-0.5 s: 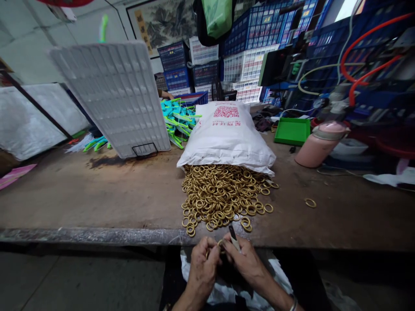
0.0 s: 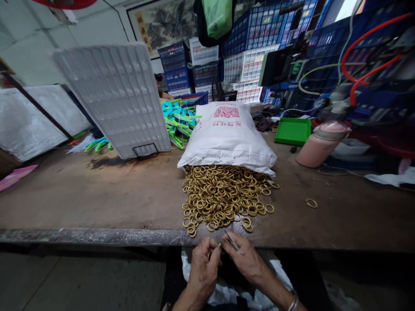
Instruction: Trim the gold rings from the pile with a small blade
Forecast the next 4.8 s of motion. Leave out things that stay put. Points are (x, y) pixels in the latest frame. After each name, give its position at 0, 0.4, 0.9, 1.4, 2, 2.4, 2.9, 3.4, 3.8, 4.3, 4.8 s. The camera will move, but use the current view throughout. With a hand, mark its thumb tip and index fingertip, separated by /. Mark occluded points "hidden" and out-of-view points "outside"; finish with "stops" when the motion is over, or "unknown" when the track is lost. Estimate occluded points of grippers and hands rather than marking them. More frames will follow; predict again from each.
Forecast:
small blade: (231, 241) (232, 237) (228, 241) (227, 246) (221, 248) (220, 250) (220, 252) (226, 256) (224, 251) (220, 250) (225, 254)
gold ring: (219, 247) (220, 245) (219, 248) (216, 244) (212, 243) (210, 247) (208, 251) (209, 258) (210, 258) (211, 260) (213, 251)
left hand: (220, 246)/(219, 257) (222, 242)/(221, 255) (220, 245)/(220, 258) (217, 243)/(217, 255) (211, 241)/(210, 252) (212, 245)/(211, 255) (210, 249)/(209, 261) (208, 260)/(209, 272) (207, 262)/(208, 275) (209, 258)/(211, 272) (210, 253)/(211, 267)
right hand: (222, 239)/(224, 248) (222, 238)/(225, 250) (221, 241)/(224, 252) (220, 246)/(219, 252) (220, 251)/(217, 257) (223, 255)/(218, 258) (226, 261)/(217, 258) (232, 261)/(223, 258) (213, 249)/(217, 263) (211, 250)/(216, 265) (218, 250)/(221, 261)

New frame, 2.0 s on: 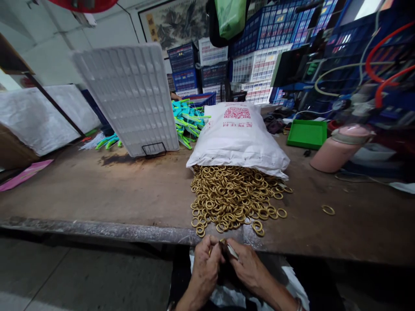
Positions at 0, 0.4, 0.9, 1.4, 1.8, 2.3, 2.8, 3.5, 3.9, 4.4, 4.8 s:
small blade: (230, 250) (229, 252) (229, 254) (235, 259) (235, 254) (230, 252) (236, 256) (232, 261) (231, 262) (229, 264) (234, 261)
gold ring: (222, 244) (221, 248) (219, 252) (219, 259) (220, 259) (221, 261) (224, 253) (222, 257) (221, 258) (219, 258) (222, 273)
left hand: (221, 242)/(221, 253) (223, 247)/(221, 256) (220, 251)/(219, 263) (219, 261)/(219, 273) (218, 263)/(219, 276) (220, 259)/(221, 274) (222, 254)/(222, 269) (223, 259)/(222, 275) (223, 260)/(221, 277) (219, 261)/(219, 277) (219, 273)/(221, 290)
right hand: (230, 254)/(227, 259) (233, 258)/(228, 260) (236, 263)/(226, 260) (241, 264)/(232, 261) (224, 250)/(227, 264) (221, 252)/(226, 267) (228, 252)/(231, 264) (237, 264)/(230, 265) (236, 268)/(228, 268) (234, 272)/(224, 269) (240, 270)/(230, 268)

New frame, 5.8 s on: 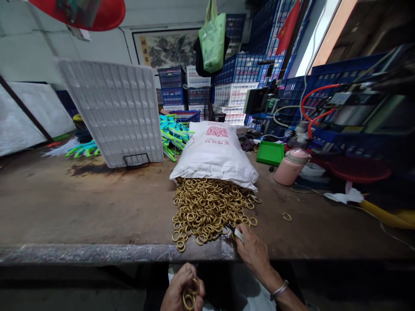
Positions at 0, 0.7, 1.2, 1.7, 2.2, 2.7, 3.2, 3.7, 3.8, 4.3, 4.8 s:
small blade: (236, 232) (231, 229) (232, 228) (230, 223) (226, 222) (224, 222) (224, 231) (218, 234) (223, 229) (219, 227) (219, 229)
gold ring: (233, 238) (220, 232) (223, 228) (221, 226) (217, 222) (215, 224) (215, 227) (210, 227) (209, 226) (208, 226) (205, 233)
left hand: (195, 267)/(195, 279) (217, 226)/(216, 232) (222, 222)/(220, 230) (222, 221)/(219, 232) (215, 222)/(216, 228) (216, 223)/(217, 229) (211, 220)/(213, 230) (211, 224)/(212, 234) (211, 226)/(213, 238) (206, 224)/(209, 236) (203, 228)/(202, 238)
right hand: (240, 234)/(237, 234) (228, 228)/(221, 224) (223, 225)/(222, 232) (221, 218)/(221, 224) (219, 218)/(219, 226) (215, 221)/(217, 230) (219, 228)/(219, 236) (227, 238)/(218, 235) (229, 234)/(223, 234) (211, 222)/(213, 239) (208, 225)/(211, 235)

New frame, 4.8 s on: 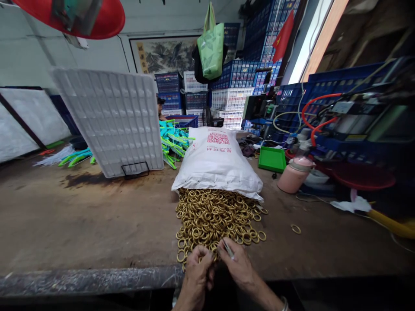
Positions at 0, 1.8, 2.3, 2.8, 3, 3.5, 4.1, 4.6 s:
small blade: (228, 249) (241, 249) (265, 233) (266, 234) (258, 252) (245, 279) (237, 277) (232, 293)
gold ring: (215, 255) (230, 296) hidden hidden hidden hidden hidden hidden
gold ring: hidden (255, 238) (255, 238) (255, 238) (249, 246) (230, 285) (226, 291) (223, 289)
left hand: (212, 249)/(210, 259) (226, 278)/(223, 292) unknown
right hand: (216, 245)/(220, 255) (251, 259)/(240, 250) (266, 236)/(265, 235) (267, 238)/(265, 235) (255, 254)/(250, 246) (234, 274)/(234, 280) (227, 279)/(229, 290) (237, 299)/(229, 300)

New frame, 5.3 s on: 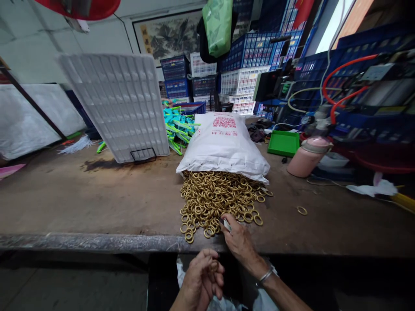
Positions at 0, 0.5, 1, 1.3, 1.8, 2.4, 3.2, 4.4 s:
small blade: (226, 224) (226, 220) (227, 232) (228, 231) (226, 243) (227, 236) (226, 230) (216, 244)
gold ring: hidden (208, 234) (217, 231) (217, 231) (216, 239) (221, 251) hidden hidden
gold ring: hidden hidden hidden hidden hidden (222, 238) (221, 237) (208, 234)
left hand: (213, 255)/(217, 258) (213, 237)/(213, 244) (218, 229)/(219, 237) (218, 230)/(220, 243) (213, 235)/(215, 248) (216, 246)/(217, 260) (208, 236)/(211, 241) (209, 233)/(210, 244)
right hand: (223, 224)/(220, 221) (224, 219)/(220, 218) (220, 229)/(218, 230) (218, 226)/(222, 236) (224, 243)/(219, 246) (234, 242)/(226, 238) (222, 229)/(217, 227) (225, 251)/(214, 246)

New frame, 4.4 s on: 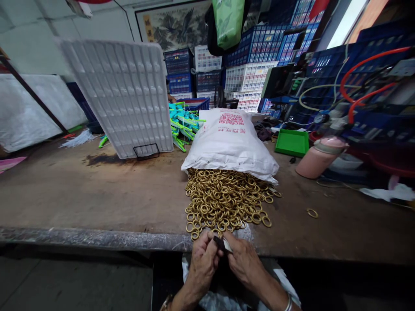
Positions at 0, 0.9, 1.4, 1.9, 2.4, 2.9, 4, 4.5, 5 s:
small blade: (224, 244) (231, 235) (236, 237) (233, 240) (227, 251) (229, 240) (224, 240) (226, 235) (228, 238)
gold ring: (217, 236) (210, 264) hidden hidden hidden hidden hidden hidden hidden
gold ring: hidden (228, 240) (224, 248) (220, 249) (218, 246) (220, 257) hidden hidden hidden
left hand: (219, 234)/(218, 245) (213, 241)/(216, 252) (220, 247)/(225, 243) (221, 246)/(223, 255) (218, 243)/(219, 255) (217, 254)/(220, 264) (211, 234)/(213, 237) (214, 235)/(216, 245) (211, 237)/(212, 248)
right hand: (233, 252)/(221, 247) (238, 240)/(233, 238) (226, 242)/(227, 245) (221, 239)/(224, 248) (231, 257)/(224, 257) (240, 250)/(229, 245) (219, 239)/(216, 240) (215, 232)/(218, 243) (219, 234)/(219, 244)

